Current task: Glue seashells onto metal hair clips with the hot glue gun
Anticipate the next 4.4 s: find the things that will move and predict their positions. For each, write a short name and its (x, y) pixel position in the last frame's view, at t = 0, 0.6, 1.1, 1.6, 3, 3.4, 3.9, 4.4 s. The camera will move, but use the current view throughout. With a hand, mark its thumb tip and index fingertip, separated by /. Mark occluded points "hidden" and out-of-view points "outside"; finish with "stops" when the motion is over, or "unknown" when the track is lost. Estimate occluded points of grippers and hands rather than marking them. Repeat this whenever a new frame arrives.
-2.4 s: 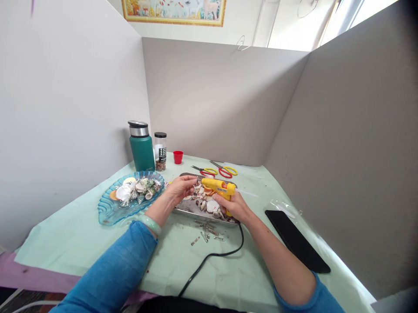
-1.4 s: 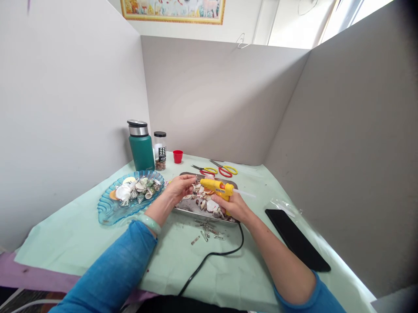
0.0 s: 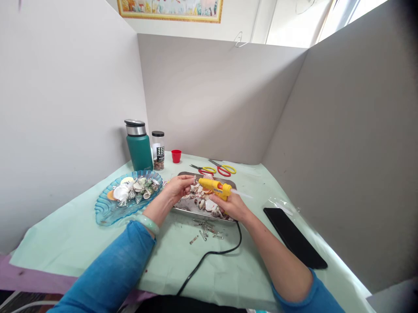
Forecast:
yellow hot glue gun: (217, 188) (217, 189) (216, 189) hidden (211, 200) stops
left hand: (197, 180)/(195, 178) (197, 179)/(195, 178) (196, 178)/(194, 178) (198, 180)/(196, 179) (189, 175)/(187, 174) (194, 175)/(193, 175) stops

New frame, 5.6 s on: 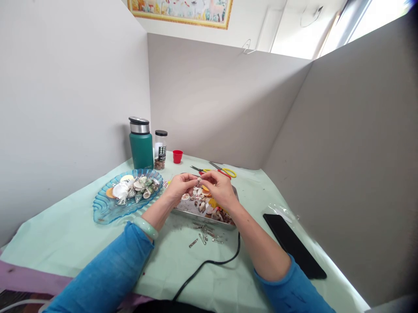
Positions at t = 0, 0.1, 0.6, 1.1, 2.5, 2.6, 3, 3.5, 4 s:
metal hair clip: (199, 180) (199, 180) (198, 179) (186, 169) (197, 180) (198, 180) stops
small seashell: (200, 179) (200, 179) (199, 178) (187, 167) (198, 178) (199, 178) stops
left hand: (202, 181)/(199, 182) (202, 181)/(199, 182) (200, 180)/(198, 181) (186, 171)/(185, 169) (199, 179)/(196, 177) (200, 179)/(196, 178) (202, 181)/(200, 180) stops
right hand: (201, 180)/(201, 179) (201, 180)/(201, 179) (201, 182)/(200, 177) (199, 186)/(195, 188) (202, 183)/(206, 182) (203, 183)/(206, 182) stops

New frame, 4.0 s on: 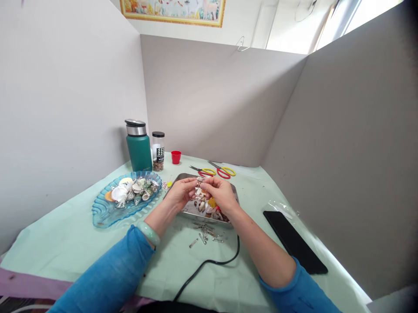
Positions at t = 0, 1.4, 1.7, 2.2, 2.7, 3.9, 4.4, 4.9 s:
yellow hot glue gun: (213, 203) (213, 203) (213, 203) (213, 203) (213, 203) (221, 200) (234, 181) (234, 177)
metal hair clip: (199, 181) (191, 181) (182, 189) (190, 178) (196, 178) (190, 176) stops
small seashell: (199, 179) (190, 179) (180, 186) (191, 176) hidden hidden hidden hidden
small seashell: (200, 184) (192, 184) (183, 193) (190, 180) hidden hidden hidden hidden
left hand: (201, 182)/(200, 181) (192, 181)/(192, 183) (186, 188)/(183, 189) (192, 178)/(190, 178) (198, 180)/(195, 179) (189, 178)/(189, 177) (191, 176)/(187, 174) (188, 177)/(187, 173)
right hand: (201, 184)/(203, 185) (219, 175)/(214, 181) (222, 176)/(220, 184) (220, 179)/(219, 187) (217, 180)/(217, 188) (219, 205)/(219, 193) (217, 181)/(213, 183) (221, 189)/(220, 180)

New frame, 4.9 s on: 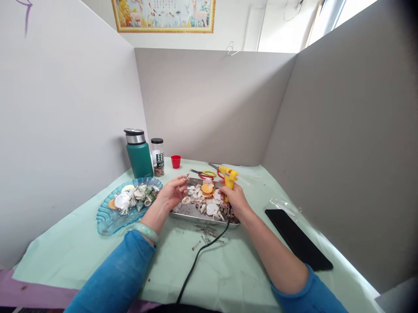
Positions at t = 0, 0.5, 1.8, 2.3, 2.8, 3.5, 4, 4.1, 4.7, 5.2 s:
yellow hot glue gun: (229, 177) (232, 178) (234, 177) (234, 177) (234, 177) (222, 183) (217, 187) (216, 187) (213, 191) (212, 191)
metal hair clip: (187, 177) (178, 179) hidden hidden hidden hidden hidden hidden hidden hidden
metal hair clip: (195, 245) (195, 245) (195, 245) (195, 245) (198, 242) (187, 180) stops
left hand: (187, 180)/(186, 177) (180, 179)/(177, 177) (179, 198)/(180, 197) (200, 234)/(195, 236) (197, 240)/(195, 247) (190, 179)/(187, 178) (193, 184)/(190, 182) (192, 183)/(189, 182) stops
right hand: (220, 190)/(219, 182) (222, 189)/(222, 181) (223, 185)/(224, 180) (224, 186)/(224, 181) (223, 186)/(224, 181) (216, 191)/(210, 188) (212, 193)/(211, 203) (211, 195)/(211, 205) (207, 200)/(211, 207) (206, 201)/(211, 207)

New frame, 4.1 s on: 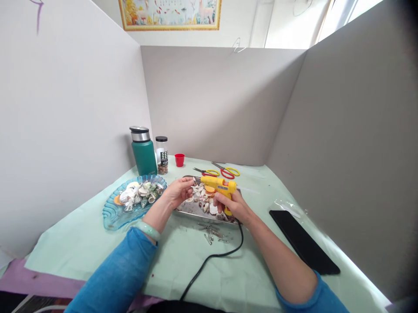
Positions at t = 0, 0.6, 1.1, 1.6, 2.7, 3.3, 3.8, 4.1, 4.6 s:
yellow hot glue gun: (221, 186) (216, 191) (215, 191) (215, 191) (217, 190) (217, 189) (217, 189) (216, 191) (215, 193)
right hand: (215, 194)/(215, 204) (211, 199)/(215, 206) stops

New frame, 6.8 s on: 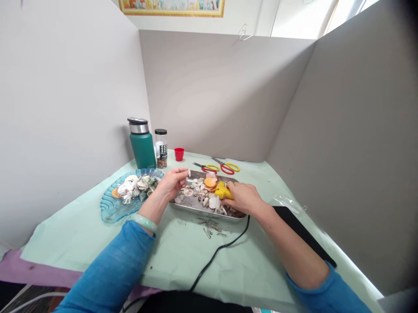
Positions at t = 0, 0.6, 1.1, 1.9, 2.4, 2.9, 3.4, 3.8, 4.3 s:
yellow hot glue gun: (223, 192) (213, 194) stops
metal hair clip: (189, 173) (189, 173) (195, 174) (200, 179) (200, 180) (185, 164) (178, 161) (181, 162) (197, 175)
small seashell: hidden hidden (204, 175) (202, 177) (201, 179) (185, 162) (178, 159) (181, 160) (197, 173)
small seashell: hidden hidden hidden hidden hidden hidden hidden (190, 173) (203, 177)
left hand: (192, 173)/(189, 172) (191, 172)/(188, 171) (197, 175)/(194, 175) (202, 180)/(199, 180) (203, 182)/(199, 181) (186, 168)/(184, 166) (180, 163)/(177, 161) (184, 165)/(180, 163) (198, 175)/(195, 174)
right hand: (222, 201)/(229, 191) (200, 198)/(197, 197) (206, 178)/(206, 176) (205, 177)/(204, 176) (204, 180)/(203, 180) (204, 180)/(203, 183) (184, 192)/(180, 194) (195, 175)/(188, 175) (203, 177)/(204, 176)

